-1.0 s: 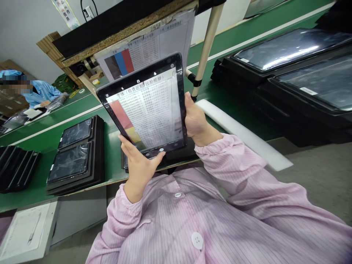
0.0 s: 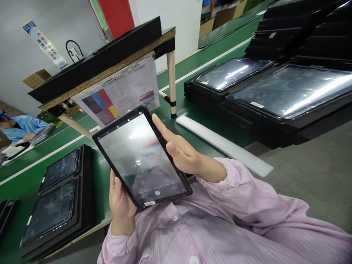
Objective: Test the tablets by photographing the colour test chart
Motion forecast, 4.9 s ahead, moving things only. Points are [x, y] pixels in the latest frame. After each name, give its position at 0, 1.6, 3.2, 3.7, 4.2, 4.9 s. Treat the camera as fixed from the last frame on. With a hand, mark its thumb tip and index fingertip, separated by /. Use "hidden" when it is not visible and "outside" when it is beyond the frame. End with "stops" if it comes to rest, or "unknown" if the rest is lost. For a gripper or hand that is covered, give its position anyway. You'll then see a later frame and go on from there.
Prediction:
black tablet: [141, 158] [167, 152] [275, 157] outside [258, 97] hidden
black tablet: hidden [130, 165] [167, 143] [245, 55] [224, 78] hidden
black foam tray: [168, 131] [168, 131] [209, 146] [287, 60] [240, 92] hidden
left hand: [116, 175]/[111, 162] [124, 173]/[122, 167] [136, 147]/[134, 138] [169, 169]/[174, 159] [141, 157]/[141, 152] [139, 146]/[136, 140]

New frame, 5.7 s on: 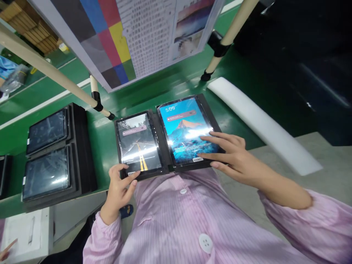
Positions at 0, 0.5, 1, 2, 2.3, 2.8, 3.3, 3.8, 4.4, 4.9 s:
white foam strip: [263, 125] [243, 105] [291, 94] [213, 127] [220, 124] [242, 129] [278, 143] [275, 145] [256, 120] [265, 128]
left hand: [133, 179]/[139, 172] [122, 148]/[117, 137] [145, 177]/[148, 166] [142, 183]/[145, 171] [141, 181]/[141, 168] [168, 176]/[170, 162] [194, 167]/[195, 155] [167, 172]/[171, 161] [148, 175]/[145, 161] [115, 161]/[111, 152]
right hand: [210, 161]/[199, 158] [231, 109]/[241, 97] [270, 121]/[297, 95] [207, 135]/[195, 129] [207, 132]/[197, 127] [233, 133]/[222, 125] [271, 145]/[263, 133] [269, 147]/[262, 134] [228, 129]/[239, 114] [213, 141]/[224, 114]

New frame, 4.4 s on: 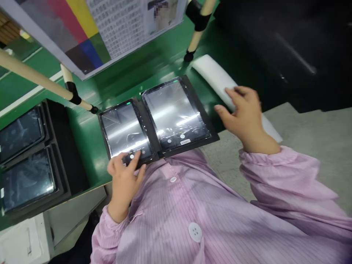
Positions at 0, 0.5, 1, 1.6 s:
white foam strip: [235, 97] [244, 104] stops
black tablet: [125, 134] [120, 136] [119, 132] [118, 90]
left hand: [139, 165]/[135, 152] [102, 156]/[98, 148] [96, 157]/[94, 141] [145, 160]/[73, 146]
right hand: [211, 108]/[221, 92] [198, 122]/[206, 94] [154, 137]/[146, 106] [211, 78]/[155, 72]

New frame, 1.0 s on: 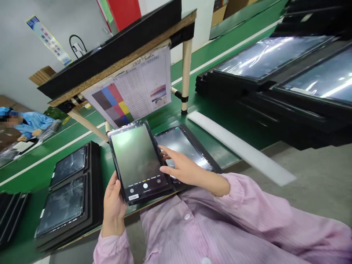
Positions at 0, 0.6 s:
black tablet: [137, 161] [140, 137]
left hand: [122, 177]/[120, 168] [154, 179]/[116, 164]
right hand: [160, 165]/[156, 145] [176, 136]/[158, 129]

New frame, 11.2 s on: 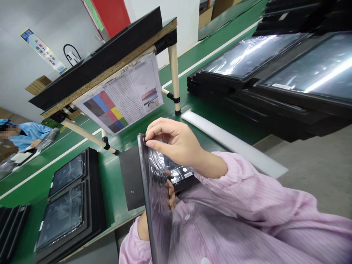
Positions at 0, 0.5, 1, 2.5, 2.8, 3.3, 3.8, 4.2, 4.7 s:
black tablet: [156, 198] [152, 199] [128, 143] [128, 158] [128, 158] [128, 155] [127, 154] [129, 164] [141, 170]
right hand: [146, 142]/[148, 143] [153, 135]/[155, 137] unknown

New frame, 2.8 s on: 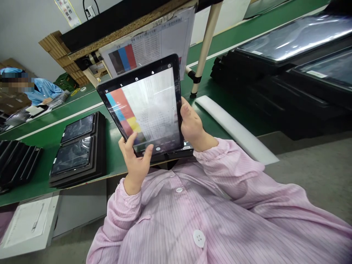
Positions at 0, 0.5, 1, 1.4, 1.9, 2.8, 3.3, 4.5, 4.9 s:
black tablet: [145, 109] [145, 108] [144, 106] [144, 115] [151, 128] [143, 138] [143, 138] [143, 138] hidden
black tablet: [181, 150] [181, 150] [181, 150] [181, 150] [181, 150] [181, 150] [161, 111] [148, 103] [147, 102]
left hand: [150, 146]/[136, 133] [159, 149]/[121, 134] [161, 149]/[123, 136] [127, 142]/[112, 127] [128, 140]/[123, 131] [176, 141]/[167, 131] [156, 133]/[137, 121] [162, 140]/[123, 126] [163, 141]/[123, 127]
right hand: [184, 101]/[163, 98] [185, 99]/[164, 95] [185, 98]/[164, 93] [188, 103]/[172, 79] [172, 107]/[170, 79] [203, 116]/[198, 118] [194, 105]/[180, 102] [186, 101]/[165, 113] [187, 100]/[165, 112]

